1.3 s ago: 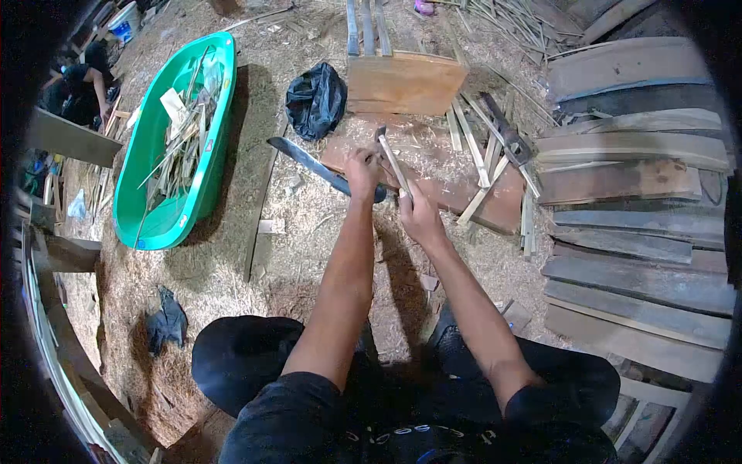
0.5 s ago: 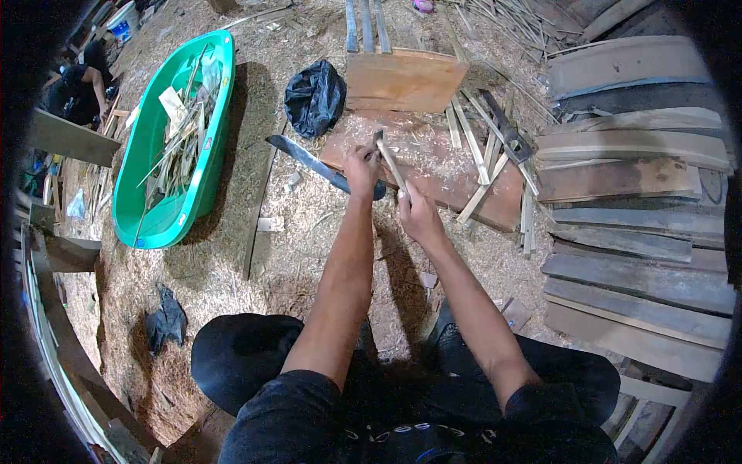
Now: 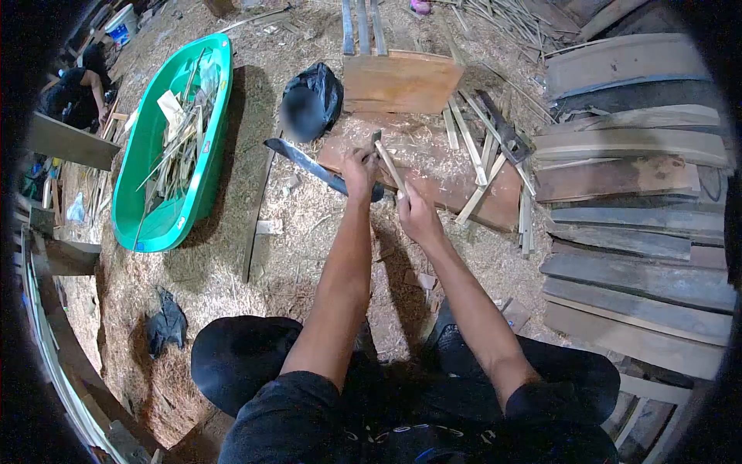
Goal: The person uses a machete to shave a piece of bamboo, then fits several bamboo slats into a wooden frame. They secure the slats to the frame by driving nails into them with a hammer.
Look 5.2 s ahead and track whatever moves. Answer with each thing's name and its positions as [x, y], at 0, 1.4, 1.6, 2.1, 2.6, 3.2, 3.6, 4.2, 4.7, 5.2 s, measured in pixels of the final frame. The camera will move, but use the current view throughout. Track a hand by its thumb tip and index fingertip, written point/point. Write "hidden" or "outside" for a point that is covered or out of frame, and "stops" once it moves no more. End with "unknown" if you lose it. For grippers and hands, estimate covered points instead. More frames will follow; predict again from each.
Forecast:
wooden-handled hammer: [391, 166] [391, 165] [393, 159] [391, 164] [424, 156] [428, 158] [440, 180] stops
long pale bamboo slat: [468, 140] [468, 140] [468, 140] [468, 140] [468, 140] [468, 140] [468, 140] [468, 140] [471, 131] [457, 87]
small metal nail: hidden hidden hidden hidden [382, 117] [411, 91] [458, 97] [439, 108] [423, 147] [405, 152]
left hand: [375, 156]/[372, 151] [375, 157]/[371, 152] [374, 157]/[371, 151] [374, 157]/[369, 152] [384, 115]/[381, 115] [404, 93]/[407, 83] [447, 97]/[442, 67] [432, 115]/[430, 103] [421, 148]/[423, 143] [404, 148]/[397, 142]
right hand: [404, 196]/[408, 179] [404, 197]/[408, 178] [404, 196]/[408, 178] [402, 199]/[406, 183] [427, 181]/[433, 183] [440, 154]/[445, 145] [501, 93]/[494, 75] [516, 133]/[515, 134] [476, 172]/[481, 171] [446, 158]/[441, 153]

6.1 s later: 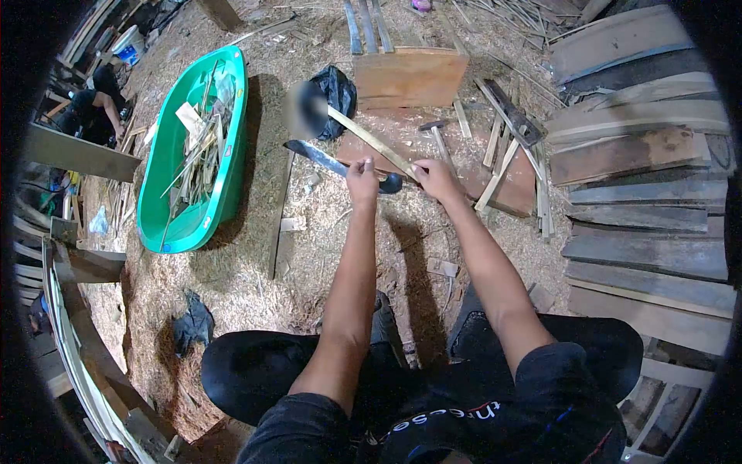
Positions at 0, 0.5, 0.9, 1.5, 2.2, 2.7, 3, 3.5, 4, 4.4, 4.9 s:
wooden-handled hammer: [444, 152] [448, 153] [441, 150] [424, 134] [429, 169] [427, 173] [428, 172] [420, 167] [418, 130] [395, 123] [397, 98]
long pale bamboo slat: [372, 142] [375, 141] [378, 143] [371, 134] [376, 138] [376, 136] [375, 137] [373, 137] [366, 132] [352, 134] [346, 123]
left hand: [367, 157]/[371, 160] [414, 164]/[413, 157] [415, 161]/[414, 159] [408, 156]/[404, 153] [411, 158]/[407, 151] [413, 160]/[411, 153] [412, 161]/[410, 155] [410, 160]/[409, 156] [399, 152]/[398, 147] [387, 149]/[385, 145] [389, 133]/[388, 128]
right hand: [414, 167]/[413, 161] [450, 171]/[462, 167] [428, 175]/[440, 175] [419, 162]/[430, 156] [418, 202]/[426, 190] [420, 206]/[429, 194] [421, 205]/[430, 193] [416, 206]/[425, 192] [414, 166]/[428, 153] [399, 158]/[408, 143] [402, 141]/[407, 127]

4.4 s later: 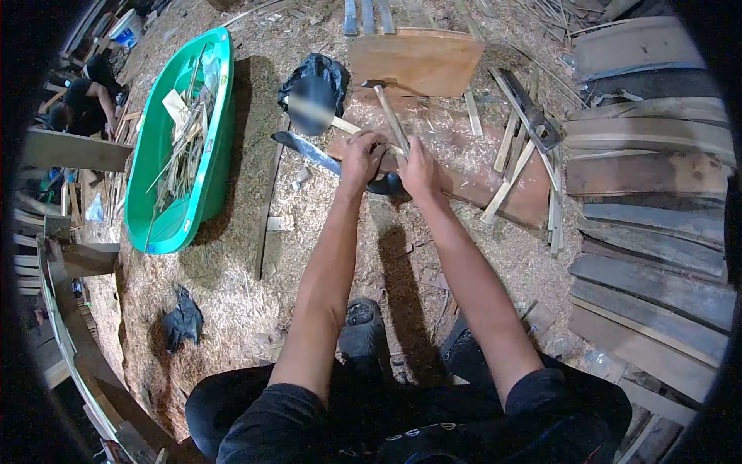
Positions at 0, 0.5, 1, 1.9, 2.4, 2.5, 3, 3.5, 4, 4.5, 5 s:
wooden-handled hammer: [392, 119] [396, 94] [423, 81] [410, 158] [409, 154] [409, 155] [413, 154] [378, 164] [412, 152] [420, 160] [418, 158]
long pale bamboo slat: [345, 126] [335, 115] [333, 151] [317, 156] [318, 154] [318, 154] [317, 171] [297, 187] [326, 165] stops
left hand: [384, 146]/[382, 141] [385, 131]/[383, 125] [389, 120]/[385, 114] [379, 137]/[377, 133] [379, 135]/[376, 131] [378, 138]/[375, 132] [354, 145]/[352, 141] [317, 140]/[313, 136] [362, 135]/[360, 130] [379, 132]/[376, 127] [388, 144]/[389, 134]
right hand: [398, 156]/[408, 140] [400, 141]/[407, 123] [422, 132]/[430, 118] [409, 192]/[418, 179] [408, 188]/[418, 175] [407, 189]/[417, 177] [408, 189]/[418, 178] [386, 199]/[386, 193] [413, 188]/[419, 179] [419, 193]/[419, 190] [414, 193]/[417, 185]

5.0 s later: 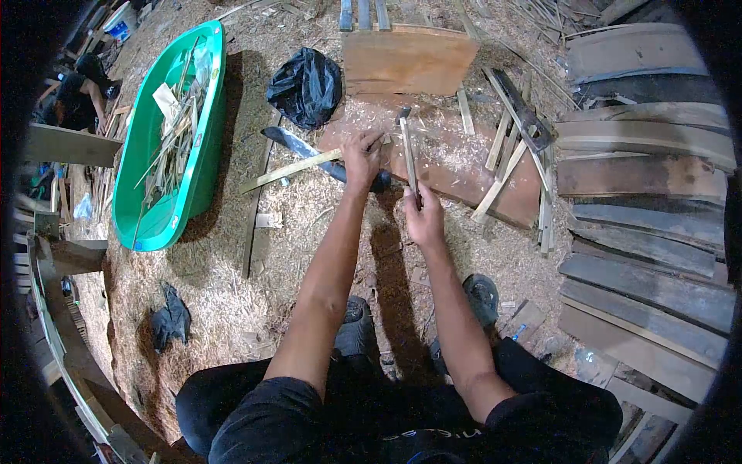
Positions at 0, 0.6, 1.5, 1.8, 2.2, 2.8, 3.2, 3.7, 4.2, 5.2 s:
long pale bamboo slat: [315, 160] [315, 147] [317, 144] [318, 146] [317, 144] stops
right hand: [405, 191]/[408, 183] [408, 186]/[412, 181] [402, 202]/[402, 198] [405, 202]/[402, 202] [407, 200]/[405, 199] [408, 195]/[407, 190] stops

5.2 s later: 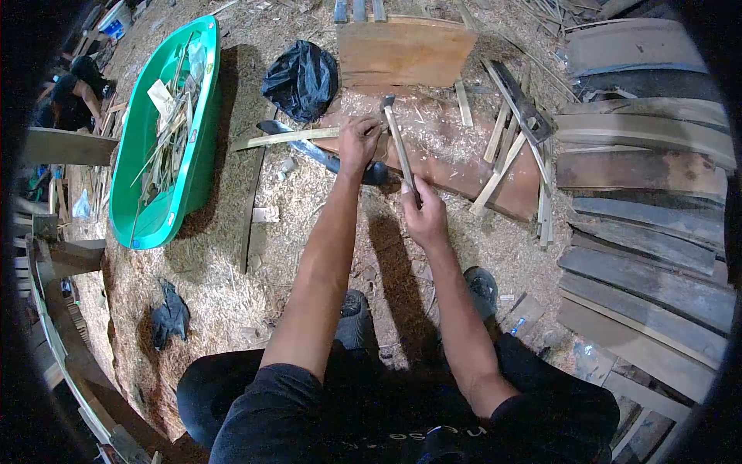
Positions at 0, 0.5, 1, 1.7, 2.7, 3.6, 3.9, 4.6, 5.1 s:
wooden-handled hammer: [399, 147] [398, 145] [405, 144] [393, 152] [411, 138] [398, 145] [393, 145] [400, 145] [398, 140]

